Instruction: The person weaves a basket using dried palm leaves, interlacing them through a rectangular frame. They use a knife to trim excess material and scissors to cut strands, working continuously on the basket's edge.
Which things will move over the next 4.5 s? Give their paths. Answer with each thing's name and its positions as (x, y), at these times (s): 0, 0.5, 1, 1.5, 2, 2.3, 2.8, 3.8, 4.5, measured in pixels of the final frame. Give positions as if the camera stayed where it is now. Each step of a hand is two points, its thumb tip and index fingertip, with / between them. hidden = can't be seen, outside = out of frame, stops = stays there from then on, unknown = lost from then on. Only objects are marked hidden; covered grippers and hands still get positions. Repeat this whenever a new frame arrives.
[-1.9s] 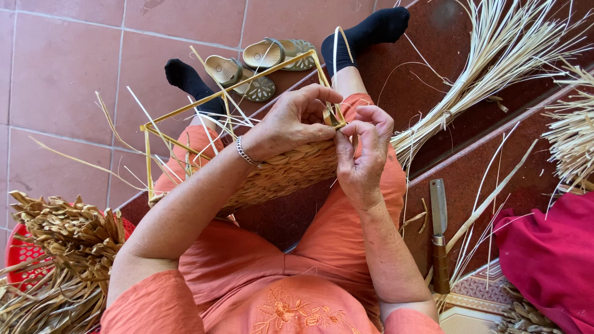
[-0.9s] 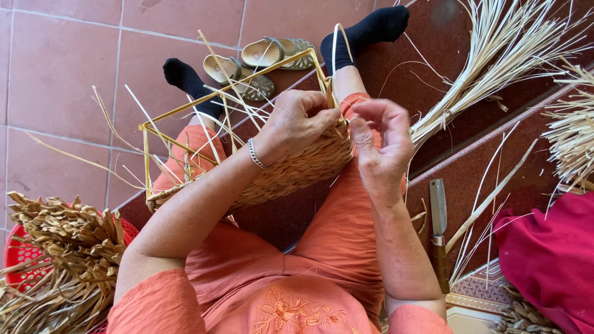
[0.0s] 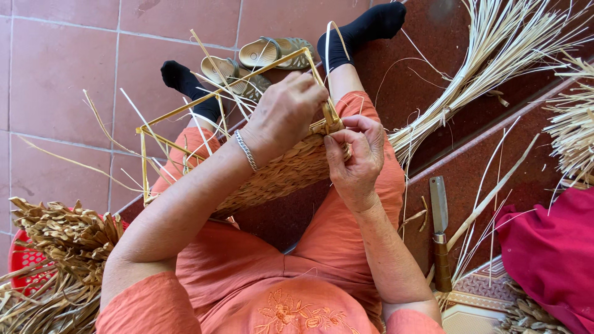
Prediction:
left hand: (316, 102)/(321, 93) (327, 115)/(329, 108) (327, 120)/(331, 113) (326, 118)/(333, 108) (324, 130)/(334, 106) (326, 129)/(330, 124) (336, 121)/(334, 114) (322, 113)/(325, 107) (329, 123)/(330, 119)
right hand: (326, 137)/(335, 137) (325, 139)/(334, 138) (336, 129)/(347, 129) (336, 132)/(343, 129) (342, 136)/(346, 136) (362, 147)/(363, 144) (355, 115)/(357, 111) (337, 131)/(341, 128) (337, 134)/(347, 134)

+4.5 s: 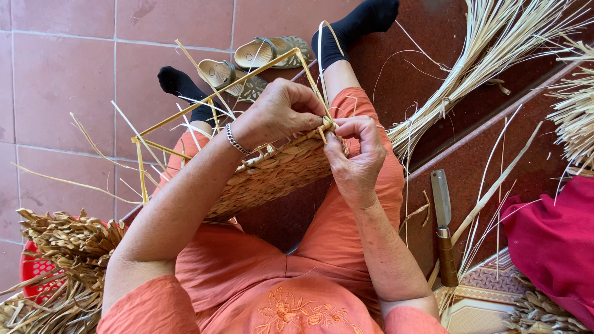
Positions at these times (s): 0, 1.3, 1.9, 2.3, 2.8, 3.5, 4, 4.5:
left hand: (321, 122)/(323, 118) (323, 122)/(328, 129) (321, 131)/(322, 123) (328, 132)/(323, 124) (318, 129)/(324, 123) (314, 122)/(325, 127) (314, 128)/(327, 127) (322, 130)/(329, 127)
right hand: (330, 132)/(340, 132) (326, 136)/(332, 133) (351, 140)/(351, 142) (350, 140)/(350, 139) (346, 133)/(347, 123) (332, 129)/(341, 129) (331, 128)/(342, 126) (331, 129)/(344, 123)

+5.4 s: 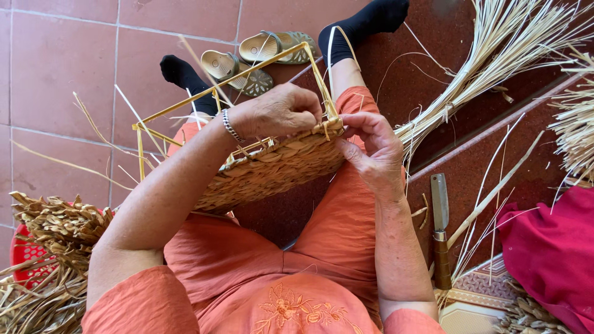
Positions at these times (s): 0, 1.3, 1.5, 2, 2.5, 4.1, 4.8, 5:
woven basket with yellow rectangular frame: (239, 133) (243, 173) (252, 195) (262, 200) (259, 228) (230, 107) (184, 172) (185, 161)
left hand: (317, 121)/(320, 125) (330, 148)/(315, 150) (307, 161)/(289, 166) (274, 163)/(272, 169) (270, 234)/(264, 236) (72, 216)/(29, 204) (104, 210)/(118, 212) (94, 193)/(114, 192)
right hand: (336, 143)/(347, 119) (437, 273)/(443, 274) (430, 305)/(435, 306) outside outside (321, 146)/(284, 104) (269, 202)/(283, 177) (365, 162)/(361, 157)

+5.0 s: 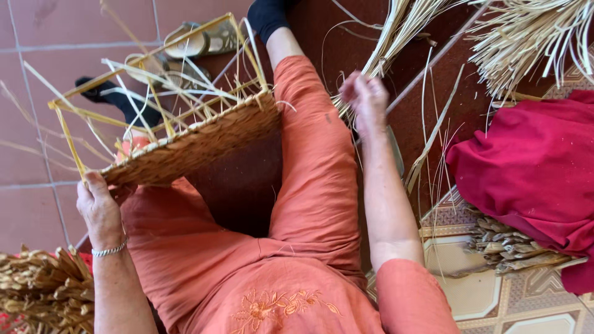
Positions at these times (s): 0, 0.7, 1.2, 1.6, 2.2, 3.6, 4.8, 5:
woven basket with yellow rectangular frame: (172, 119) (173, 110) (177, 108) (193, 83) (194, 64) (193, 36) stops
large black scissors: hidden hidden hidden hidden hidden (329, 41) (339, 54) (344, 42)
left hand: (83, 164)/(103, 166) (83, 147)/(104, 149) (91, 145)/(113, 145) (96, 102)/(119, 107) (79, 65)/(104, 79) (271, 22)/(275, 31) (281, 44)/(282, 44) (284, 35)/(285, 40)
right hand: (354, 64)/(348, 62) (332, 54)/(340, 47) (322, 46)/(330, 37) (301, 51)/(309, 43) (317, 69)/(324, 67) (332, 21)/(307, 54) (331, 55)/(320, 56) (345, 37)/(322, 47)

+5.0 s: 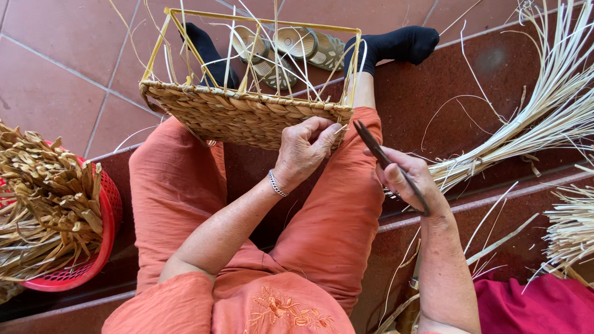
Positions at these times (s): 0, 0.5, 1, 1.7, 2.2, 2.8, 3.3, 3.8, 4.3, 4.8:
woven basket with yellow rectangular frame: (251, 88) (251, 87) (252, 86) (250, 90) (249, 95) (250, 98) (241, 110) (254, 115) (185, 155) (171, 236)
large black scissors: (390, 167) (382, 156) (380, 152) (407, 157) (385, 160) (386, 167) (388, 187) hidden hidden hidden
left hand: (338, 127)/(338, 129) (340, 127)/(340, 133) (339, 128)/(340, 134) (341, 125)/(337, 108) (346, 111)/(344, 104) (416, 109)/(409, 103) (345, 137)/(327, 128) (254, 90)/(245, 98) (34, 157)/(49, 151) (136, 224)/(156, 230)
right hand: (390, 170)/(368, 152) (384, 156)/(358, 152) (375, 153)/(361, 148) (392, 148)/(402, 137) (368, 167)/(393, 146) (372, 163)/(393, 149) (376, 166)/(385, 157) (384, 171)/(390, 168) (355, 262)/(362, 188) (326, 262)/(319, 234)

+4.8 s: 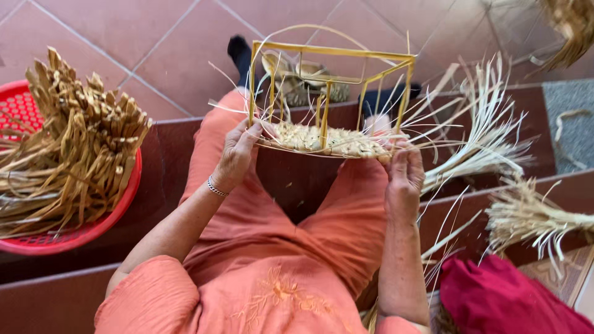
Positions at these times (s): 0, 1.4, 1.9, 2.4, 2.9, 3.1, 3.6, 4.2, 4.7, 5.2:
woven basket with yellow rectangular frame: (327, 109) (351, 155) (350, 153) (353, 150) (357, 151) (354, 154) (356, 149) (351, 148) stops
left hand: (257, 125)/(268, 134) (256, 156)/(252, 129) (343, 202)/(352, 178) (357, 186)/(361, 179) (356, 192)/(361, 183) (356, 195)/(361, 187) (356, 180)/(358, 177) (355, 178)/(352, 172) (348, 172)/(350, 156) (350, 171)/(351, 156)
right hand: (403, 152)/(395, 140) (373, 188)/(376, 191) (375, 189)/(382, 190) (394, 203)/(401, 201) (403, 232)/(406, 229) (385, 214)/(391, 212) (367, 184)/(374, 181) (380, 197)/(389, 198) (388, 191)/(396, 185) (404, 180)/(410, 175)

